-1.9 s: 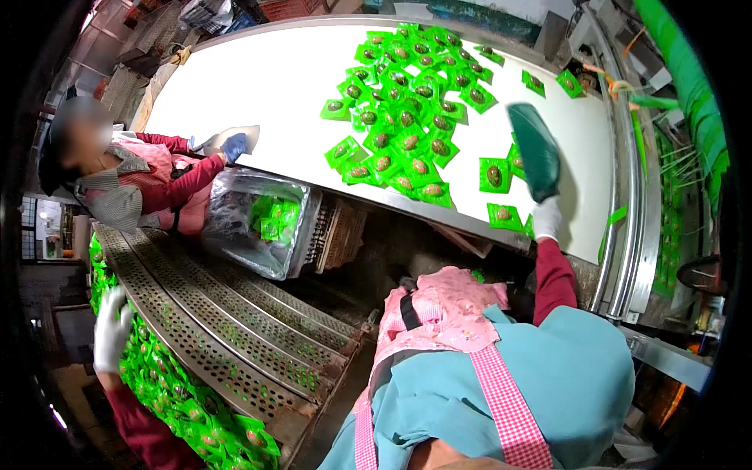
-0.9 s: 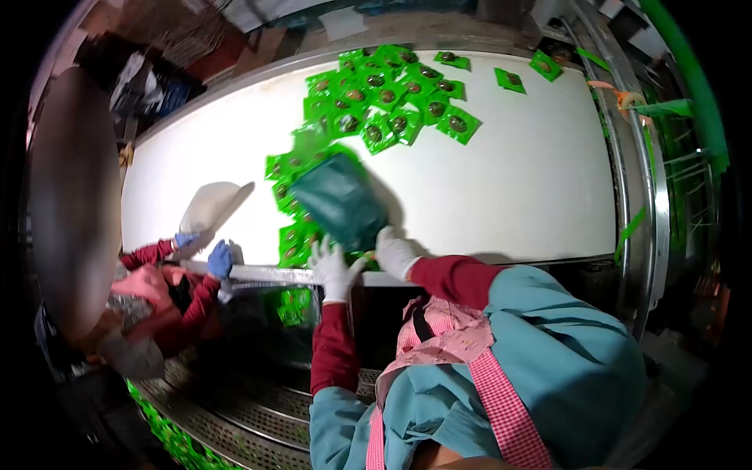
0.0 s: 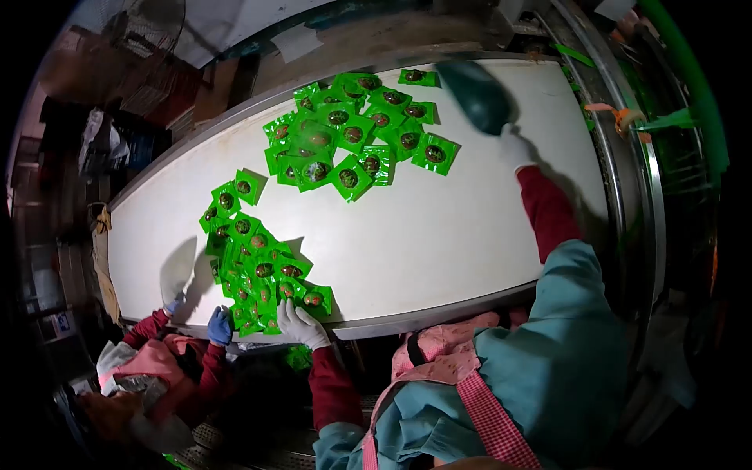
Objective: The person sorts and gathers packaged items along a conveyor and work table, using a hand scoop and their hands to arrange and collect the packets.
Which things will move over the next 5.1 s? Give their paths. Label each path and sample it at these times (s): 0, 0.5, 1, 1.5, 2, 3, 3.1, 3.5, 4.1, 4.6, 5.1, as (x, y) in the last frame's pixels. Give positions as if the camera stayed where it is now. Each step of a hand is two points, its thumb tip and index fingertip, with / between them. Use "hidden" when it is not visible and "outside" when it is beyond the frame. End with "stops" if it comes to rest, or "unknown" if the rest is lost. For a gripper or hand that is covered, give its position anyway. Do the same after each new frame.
dark green hand scoop: (476, 94) (433, 110) (312, 86) (297, 229) (300, 198) (461, 281) (421, 294) (362, 307) (349, 316) outside outside
bunch of green packets: (350, 129) (330, 152) (327, 156) (331, 258) (359, 265) (361, 273) (362, 272) (346, 258) (327, 265) (250, 435) outside
left hand: (298, 307)/(289, 301) (298, 307)/(288, 302) (297, 308)/(286, 301) (297, 308)/(274, 307) (297, 309)/(278, 305) (314, 280)/(287, 268) (325, 277)/(294, 266) (316, 265)/(292, 263) (292, 286)/(273, 284) outside outside
right hand: (507, 139)/(514, 127) (459, 165)/(469, 167) (354, 112)/(374, 112) (353, 228)/(356, 217) (358, 212)/(354, 199) (512, 286)/(525, 287) (451, 293)/(470, 294) (366, 296)/(371, 298) (374, 311)/(375, 307) outside outside

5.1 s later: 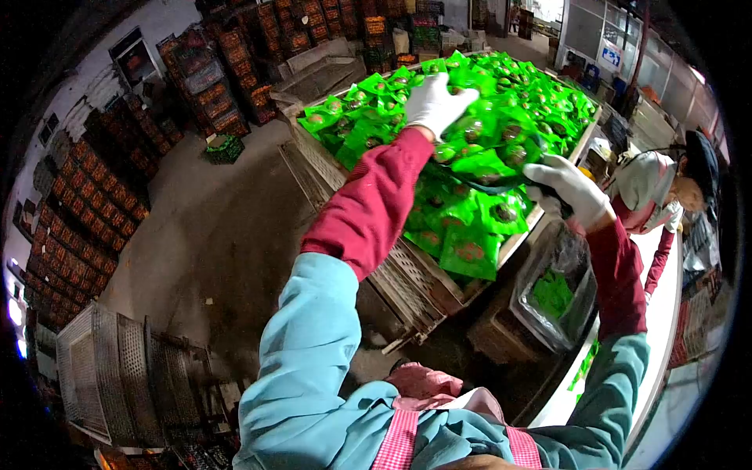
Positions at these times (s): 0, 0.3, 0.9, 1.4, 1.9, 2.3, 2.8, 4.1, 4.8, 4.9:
dark green hand scoop: (488, 174) (380, 123) (379, 114) (397, 82) (418, 66) (459, 96) stops
bunch of green packets: (484, 139) (385, 96) (361, 97) (358, 101) (361, 111) stops
single green packet: hidden hidden hidden hidden hidden hidden hidden hidden (351, 72) (344, 89)
left hand: (475, 94)/(448, 90) (379, 71)/(359, 74) (373, 91)/(368, 67) (373, 101)/(368, 80) (378, 108)/(373, 87) (340, 94)/(339, 85) (336, 111)/(339, 99) (357, 96)/(361, 90) (341, 65)/(338, 68) (338, 90)/(331, 91)
right hand: (529, 166)/(535, 183) (427, 103)/(452, 122) (391, 81)/(420, 83) (413, 57)/(440, 52) (459, 81)/(460, 57) (482, 146)/(493, 145) (480, 144)/(491, 140) (481, 146)/(491, 145) (485, 152)/(497, 151) (483, 149)/(495, 151)

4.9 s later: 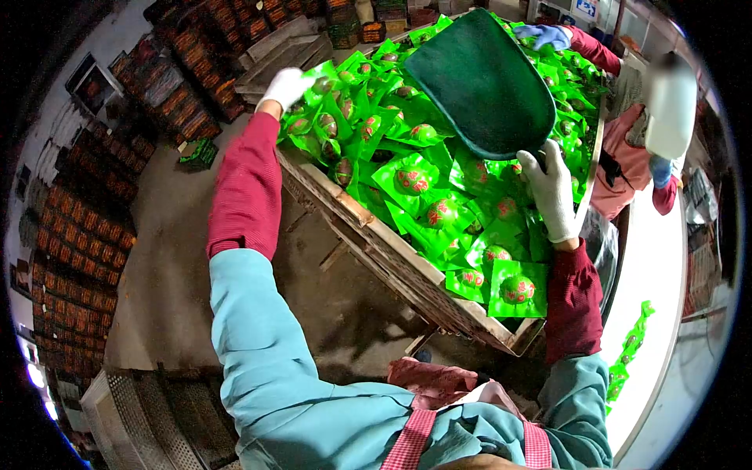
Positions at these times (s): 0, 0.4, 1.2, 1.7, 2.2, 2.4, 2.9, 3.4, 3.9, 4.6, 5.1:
dark green hand scoop: (482, 85) (481, 89) (674, 173) (611, 435) (611, 373) (613, 388) (580, 436) (580, 432) (582, 428) (604, 414) (589, 419)
single green packet: (321, 80) (343, 77) hidden hidden hidden hidden hidden hidden hidden hidden hidden
left hand: (313, 83)/(304, 84) (324, 95)/(326, 86) (331, 96)/(328, 80) (456, 342)/(454, 337) (552, 346)/(554, 340) (585, 353)/(589, 349) (593, 378)/(597, 376) (591, 376)/(592, 377) (631, 427)/(637, 426) unknown
right hand: (521, 154)/(533, 154) (520, 151)/(532, 151) (636, 240)/(628, 248) (588, 429)/(571, 433) (588, 377)/(584, 383) (591, 386)/(587, 392) (553, 436)/(550, 444) (554, 430)/(549, 441) (554, 430)/(553, 435) stops

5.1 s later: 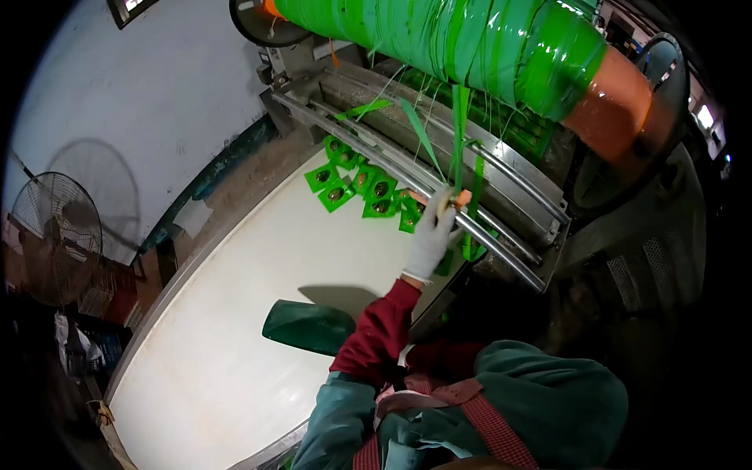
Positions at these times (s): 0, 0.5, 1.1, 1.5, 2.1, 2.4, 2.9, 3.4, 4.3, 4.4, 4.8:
dark green hand scoop: (308, 327) (315, 324) (361, 286) (396, 257) (443, 210) (452, 191) (465, 136) (453, 158) (292, 278) (325, 193) (389, 129)
guide ring with orange tie: (448, 202) (491, 228) (507, 178) (501, 138) (522, 87) (506, 69) stops
left hand: (453, 208)/(449, 190) (493, 244)/(489, 218) (509, 195)/(500, 177) (506, 157)/(494, 140) (530, 104)/(516, 88) (532, 100)/(518, 82) (510, 172)/(503, 164) (508, 188)/(496, 186) (370, 349)/(344, 350) (376, 330)/(353, 327) (306, 244)/(292, 247)
right hand: (375, 343)/(370, 332) (401, 320)/(399, 308) (431, 269)/(427, 259) (452, 230)/(447, 223) (480, 179)/(474, 175) (484, 172)/(478, 170) (490, 160)/(486, 155) (489, 180)/(487, 170) (363, 281)/(356, 275) (386, 209)/(384, 207) (422, 143)/(422, 134)

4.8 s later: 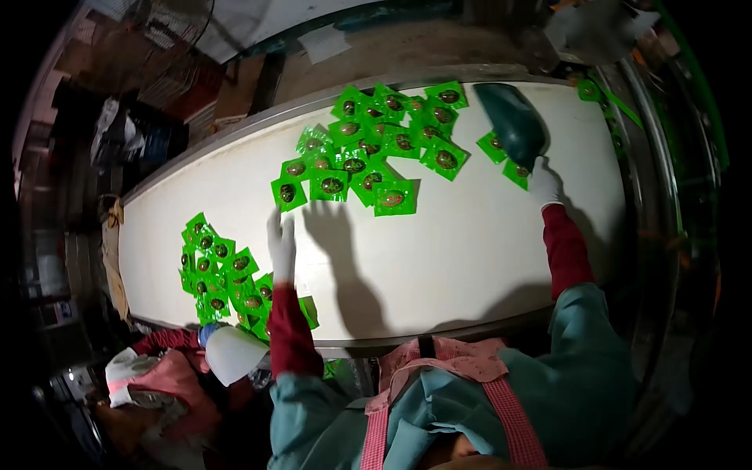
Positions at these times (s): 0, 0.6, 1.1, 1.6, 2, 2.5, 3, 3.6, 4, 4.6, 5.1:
dark green hand scoop: (512, 121) (396, 107) (341, 253) (331, 179) (291, 242) (406, 290) (435, 325) (346, 336) (382, 338) (398, 407) outside
bunch of green packets: (376, 143) (366, 158) (348, 304) (342, 313) (333, 314) (346, 324) (341, 318) (323, 302) (361, 298) (357, 380) outside
left hand: (288, 217)/(280, 206) (349, 117)/(330, 109) (302, 261)/(294, 253) (328, 339)/(323, 340) (327, 343)/(321, 341) (292, 348)/(277, 348) (296, 300)/(278, 290) (297, 291)/(289, 284) (335, 269)/(321, 257) (319, 365)/(304, 352) outside
right hand: (532, 170)/(542, 160) (431, 160)/(433, 153) (398, 272)/(399, 252) (386, 214)/(394, 200) (348, 234)/(339, 223) (458, 305)/(454, 288) (474, 328)/(497, 338) (349, 331)/(358, 333) (399, 337)/(408, 341) (424, 401)/(440, 400) outside

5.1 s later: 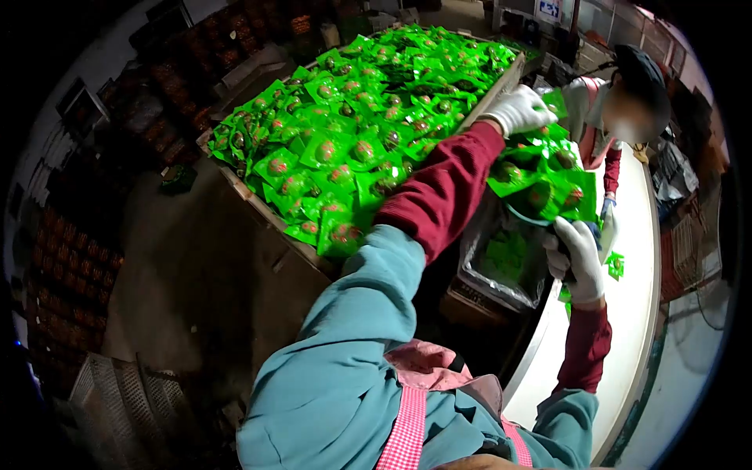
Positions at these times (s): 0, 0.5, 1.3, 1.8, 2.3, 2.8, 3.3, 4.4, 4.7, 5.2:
dark green hand scoop: (535, 200) (420, 144) (384, 76) (345, 80) (336, 81) (352, 71) (397, 57) (500, 162) (504, 199) (557, 323)
bunch of green packets: (543, 167) (430, 119) (383, 59) (342, 68) (337, 62) (330, 62) (338, 79) (338, 79) hidden hidden
left hand: (552, 122)/(544, 116) (431, 78)/(424, 81) (361, 38)/(354, 42) (327, 60)/(318, 61) (344, 74)/(346, 55) (337, 81)/(327, 65) (341, 97)/(332, 77) (287, 170)/(286, 151) (282, 170)/(283, 154) (278, 165)/(278, 151)
right hand: (561, 217)/(559, 243) (454, 146)/(455, 163) (409, 69)/(419, 83) (369, 74)/(381, 70) (358, 70)/(363, 67) (375, 67)/(378, 63) (452, 64)/(447, 50) (471, 230)/(478, 223) (488, 259)/(489, 254) (527, 355)/(511, 367)

